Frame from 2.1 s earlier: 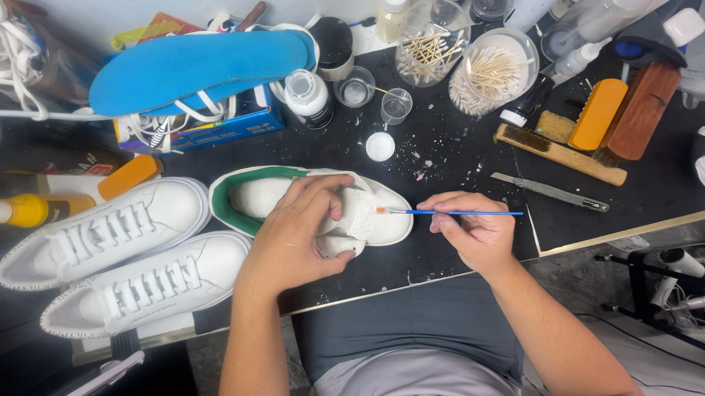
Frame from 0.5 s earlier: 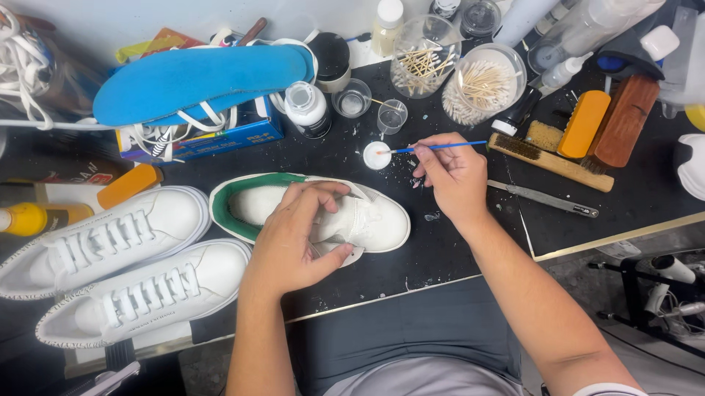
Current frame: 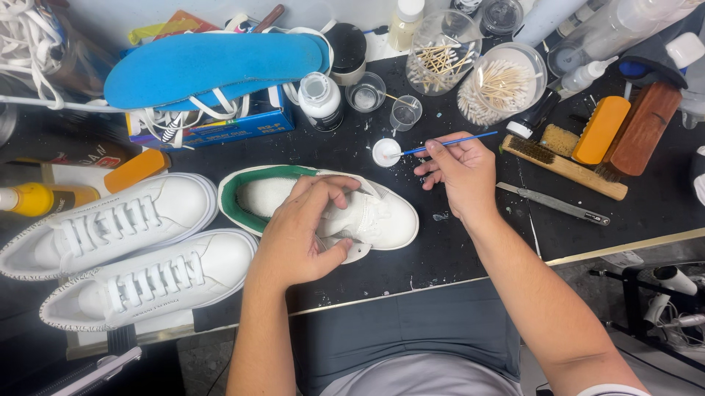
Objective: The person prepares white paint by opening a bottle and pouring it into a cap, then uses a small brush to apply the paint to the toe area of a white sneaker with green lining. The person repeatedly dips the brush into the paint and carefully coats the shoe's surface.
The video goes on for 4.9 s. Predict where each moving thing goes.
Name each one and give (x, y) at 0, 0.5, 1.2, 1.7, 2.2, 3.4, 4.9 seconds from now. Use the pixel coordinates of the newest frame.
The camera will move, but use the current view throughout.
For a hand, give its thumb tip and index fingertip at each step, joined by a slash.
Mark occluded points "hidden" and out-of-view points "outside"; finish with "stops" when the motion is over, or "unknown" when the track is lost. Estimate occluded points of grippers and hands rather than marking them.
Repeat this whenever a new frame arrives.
small blue paintbrush: (442, 145) (460, 177) (445, 232) (450, 233) (451, 223) (443, 140) (457, 207)
left hand: (347, 245)/(337, 206) (347, 249)/(338, 207) (357, 267)/(343, 211) (357, 267)/(343, 212) (357, 242)/(341, 207) (326, 221)/(345, 185) (325, 221)/(344, 184)
right hand: (432, 143)/(432, 144) (459, 179)/(456, 175) (435, 237)/(431, 229) (441, 238)/(436, 229) (445, 229)/(444, 219) (428, 142)/(430, 142) (454, 212)/(454, 205)

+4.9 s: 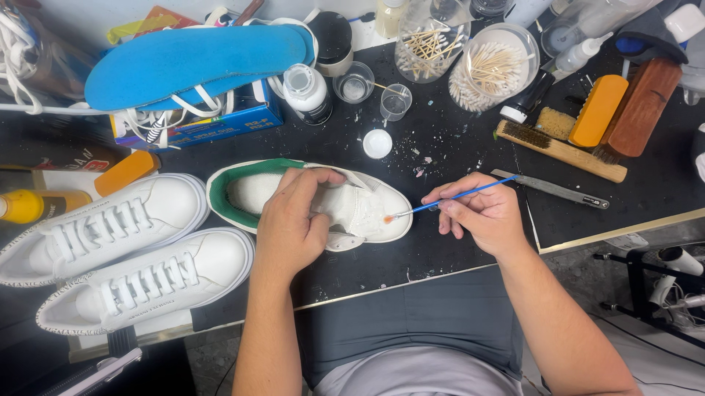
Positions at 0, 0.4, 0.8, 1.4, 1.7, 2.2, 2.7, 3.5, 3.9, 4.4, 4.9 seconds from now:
small blue paintbrush: (452, 198) (452, 182) (440, 188) (451, 188) (447, 154) (420, 161) (435, 148) (455, 192) (450, 192) (445, 188) (456, 193)
left hand: (317, 217)/(334, 179) (317, 217)/(335, 180) (319, 220)/(346, 177) (317, 218)/(345, 179) (318, 219)/(344, 181) (317, 220)/(343, 181) (318, 222)/(343, 181) (318, 218)/(341, 178) (326, 208)/(334, 181) (320, 220)/(325, 203) (321, 217)/(328, 197)
right hand: (449, 203)/(449, 196) (449, 187)/(451, 181) (437, 189)/(439, 185) (447, 188)/(450, 184) (435, 155)/(439, 150) (405, 158)/(407, 154) (421, 145)/(424, 148) (458, 190)/(457, 188) (453, 192)/(452, 188) (447, 188)/(447, 185) (457, 195)/(458, 191)

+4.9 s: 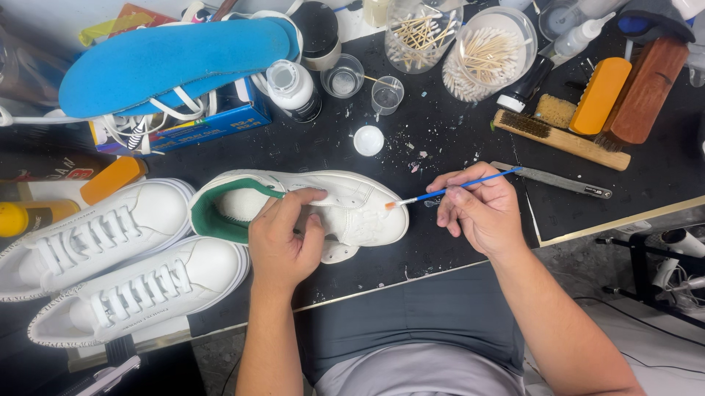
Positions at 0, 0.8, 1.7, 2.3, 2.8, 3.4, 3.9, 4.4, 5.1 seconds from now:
white sneaker with green lining: (300, 209) (301, 208) (300, 207) (301, 205) (303, 201) (310, 178) (311, 176) stops
small blue paintbrush: (454, 187) (467, 151) (426, 124) (434, 121) (454, 181) (458, 180) (452, 178) (456, 184) (462, 192)
left hand: (314, 217)/(320, 196) (316, 212)/(323, 188) (319, 208)/(323, 177) (323, 201)/(325, 166) (338, 246)/(331, 237) (343, 203)/(335, 204) (347, 203)/(335, 202) (347, 203)/(335, 198) (348, 197)/(341, 186)
right hand: (455, 189)/(456, 184) (455, 154)/(462, 148) (414, 126)/(419, 123) (431, 119)/(436, 119) (460, 180)/(462, 174) (458, 184)/(464, 173) (450, 181)/(456, 173) (451, 188)/(459, 180) (455, 200)/(462, 190)

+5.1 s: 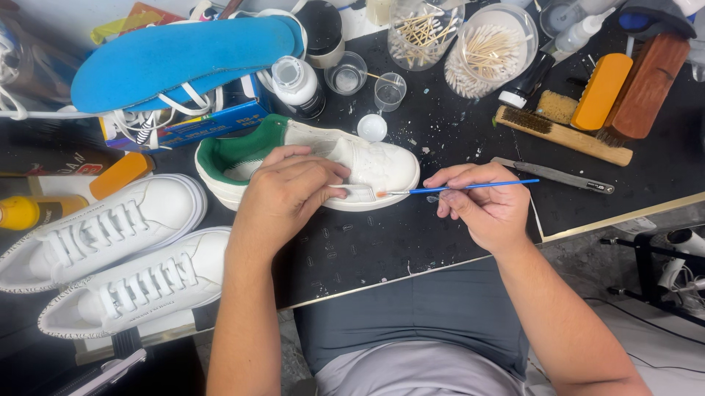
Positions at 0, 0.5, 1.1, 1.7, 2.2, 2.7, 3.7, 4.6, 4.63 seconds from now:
small blue paintbrush: (458, 187) (465, 199) (464, 195) (464, 200) (454, 216) (459, 215) (468, 215) (461, 223) (462, 223)
right hand: (451, 195)/(458, 185) (454, 204)/(465, 193) (451, 199)/(460, 188) (449, 204)/(456, 194) (442, 216)/(447, 205) (443, 216)/(451, 206) (457, 213)/(467, 204) (452, 225)/(458, 216) (451, 225)/(458, 217)

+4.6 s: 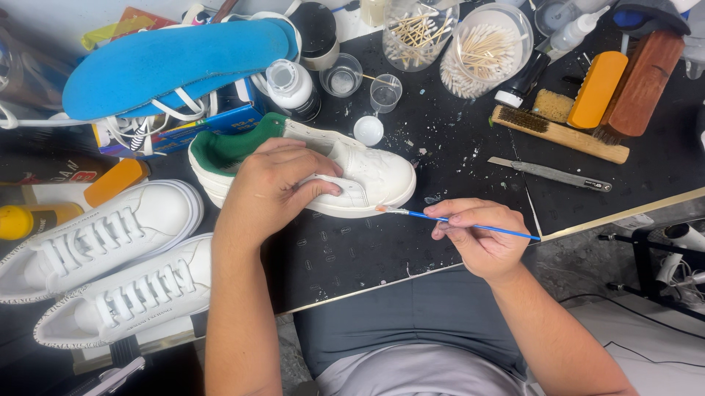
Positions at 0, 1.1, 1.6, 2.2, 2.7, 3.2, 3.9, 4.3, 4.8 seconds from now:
white sneaker with green lining: (302, 168) (302, 169) (300, 168) (305, 204) stops
small blue paintbrush: (459, 222) (482, 206) (488, 204) (475, 195) (467, 190) (459, 192) (463, 192) (459, 195) (456, 202)
right hand: (449, 225)/(455, 216) (466, 209)/(477, 200) (478, 206)/(493, 195) (472, 201)/(483, 187) (462, 196)/(475, 177) (454, 198)/(468, 179) (455, 198)/(470, 183) (449, 203)/(465, 188) (444, 208)/(461, 193)

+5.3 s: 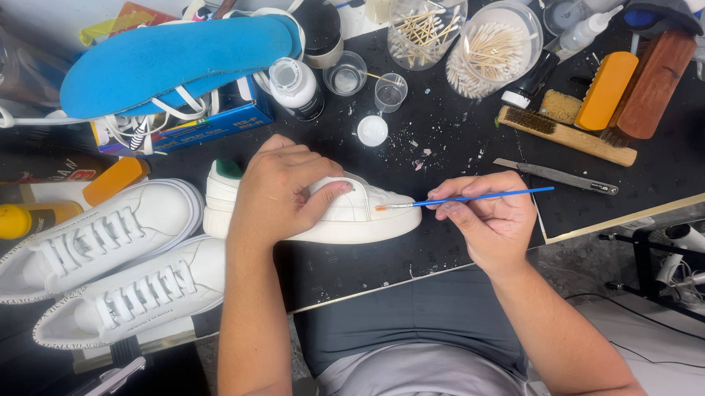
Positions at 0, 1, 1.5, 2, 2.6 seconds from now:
small blue paintbrush: (465, 198) (474, 190) stops
right hand: (452, 204)/(470, 191) (469, 195)/(484, 181) (470, 191)/(484, 178) stops

